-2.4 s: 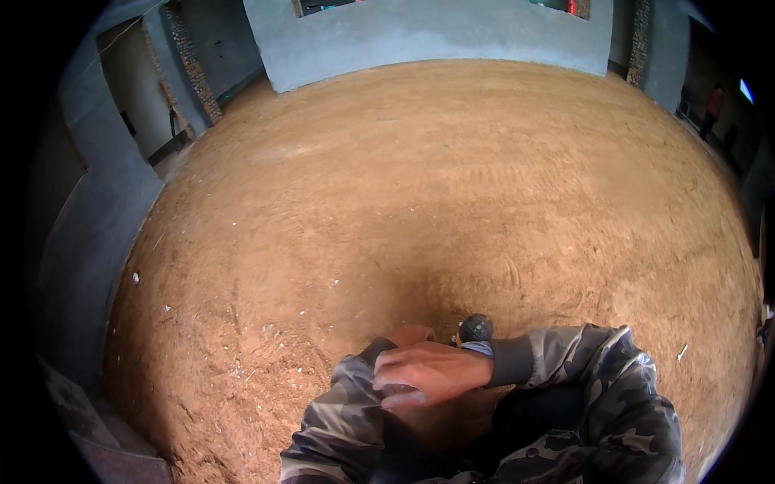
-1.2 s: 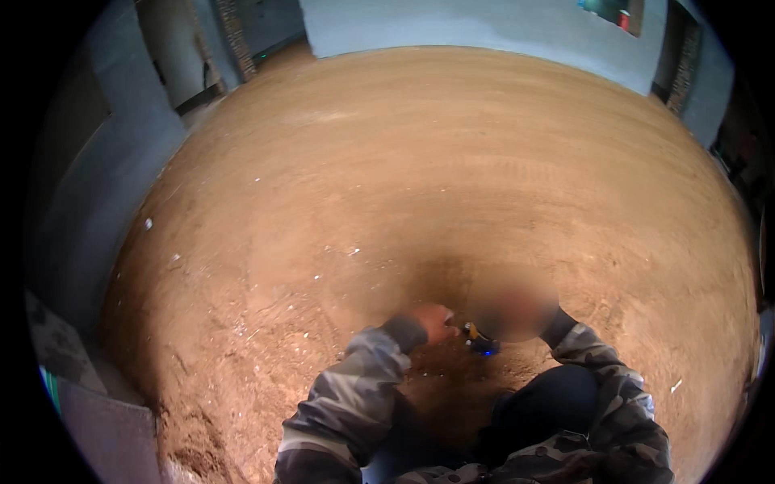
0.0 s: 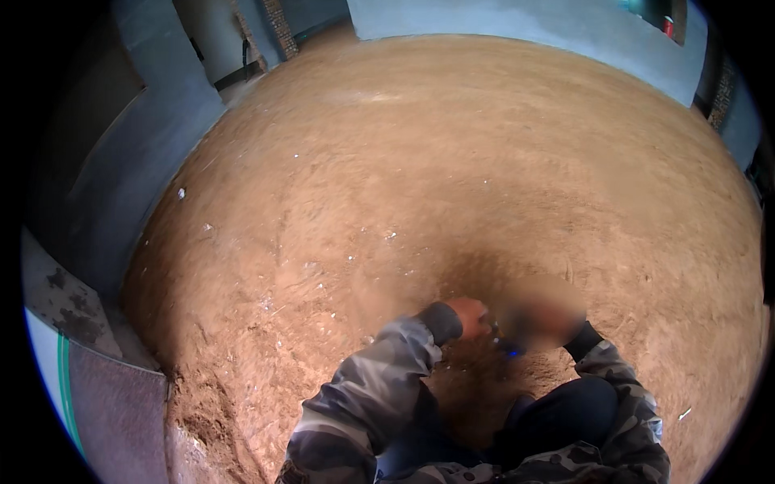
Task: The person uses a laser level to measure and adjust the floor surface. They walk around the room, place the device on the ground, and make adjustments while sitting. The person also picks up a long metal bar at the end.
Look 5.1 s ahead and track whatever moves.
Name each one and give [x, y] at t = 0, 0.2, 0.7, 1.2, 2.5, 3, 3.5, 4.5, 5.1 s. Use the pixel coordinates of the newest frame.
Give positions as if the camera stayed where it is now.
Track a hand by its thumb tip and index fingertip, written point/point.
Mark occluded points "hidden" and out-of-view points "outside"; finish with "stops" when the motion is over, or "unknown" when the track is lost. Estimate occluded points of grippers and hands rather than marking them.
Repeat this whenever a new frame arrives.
left hand: [488, 331]/[477, 324] [488, 332]/[477, 323] [489, 331]/[479, 322] [485, 333]/[479, 325] [474, 329]/[466, 320] [475, 330]/[467, 320] [472, 329]/[467, 319] [491, 322]/[486, 305] [513, 333]/[518, 301]

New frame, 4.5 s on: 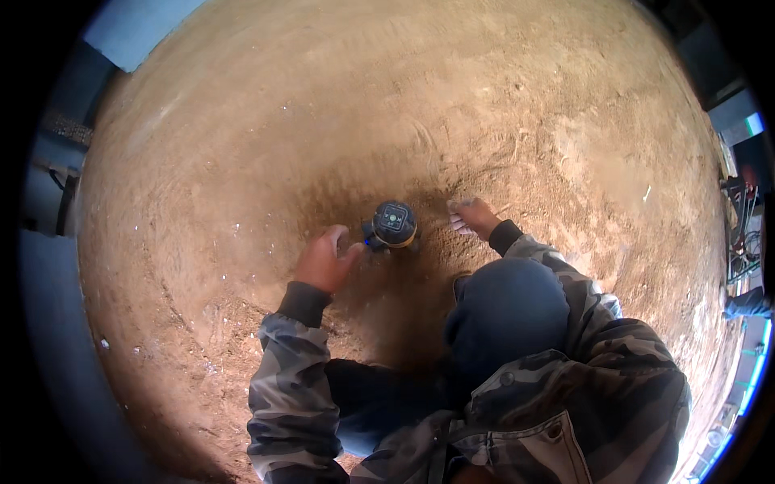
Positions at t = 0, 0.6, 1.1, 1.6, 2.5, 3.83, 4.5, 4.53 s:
left hand: [361, 246]/[346, 231] [396, 237]/[377, 202] [399, 239]/[385, 198] [402, 241]/[387, 201] [410, 236]/[388, 208] [391, 438]/[368, 437] [340, 474]/[338, 458] [323, 468]/[321, 452]
right hand: [449, 202]/[453, 214] [422, 223]/[426, 242] [420, 223]/[423, 243] [418, 228]/[420, 243] [422, 220]/[420, 236] [505, 337]/[509, 318] [660, 407]/[651, 398] [661, 416]/[652, 401]

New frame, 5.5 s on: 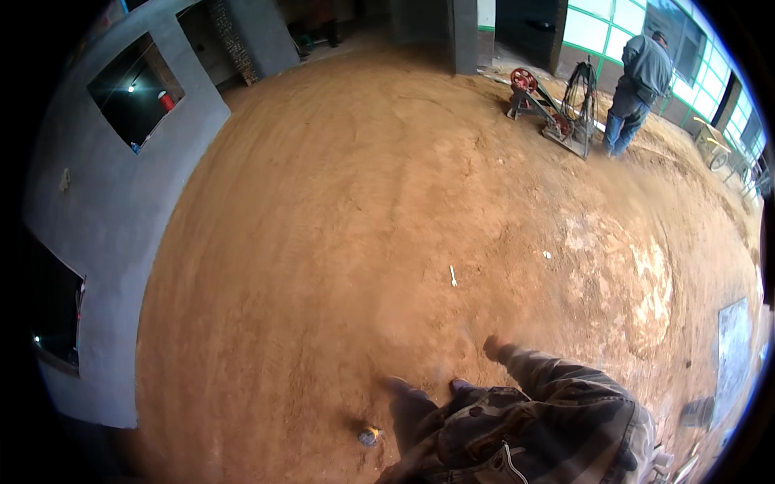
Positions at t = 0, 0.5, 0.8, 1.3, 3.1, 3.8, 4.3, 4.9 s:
left hand: [410, 436]/[410, 436] [321, 392]/[324, 393] [201, 347]/[205, 347] [66, 280]/[64, 270] [49, 333]/[51, 335] [48, 315]/[50, 315] [64, 309]/[66, 310] [71, 301]/[74, 301]
right hand: [486, 351]/[488, 351] [412, 325]/[419, 325] [369, 309]/[377, 307] [266, 273]/[268, 270] [133, 311]/[134, 310] [126, 309]/[127, 308] [91, 308]/[93, 310] [80, 299]/[81, 301]

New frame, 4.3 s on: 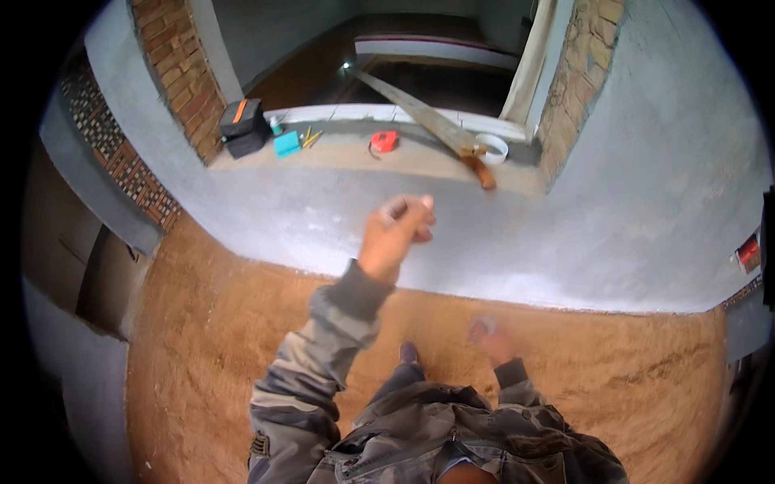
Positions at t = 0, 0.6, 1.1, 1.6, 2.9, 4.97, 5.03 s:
long metal bar: [419, 111] [421, 86] [407, 71] [346, 86] [264, 228] [107, 411] [106, 406]
left hand: [426, 203]/[428, 212] [471, 144]/[473, 157] [400, 111]/[402, 117] [305, 126]/[322, 135] [291, 445]/[284, 431] outside outside
right hand: [474, 325]/[469, 328] [496, 218]/[486, 225] [470, 162]/[454, 174] [361, 92]/[336, 112] [298, 113]/[251, 128] [84, 394]/[82, 377] [84, 392]/[82, 376]

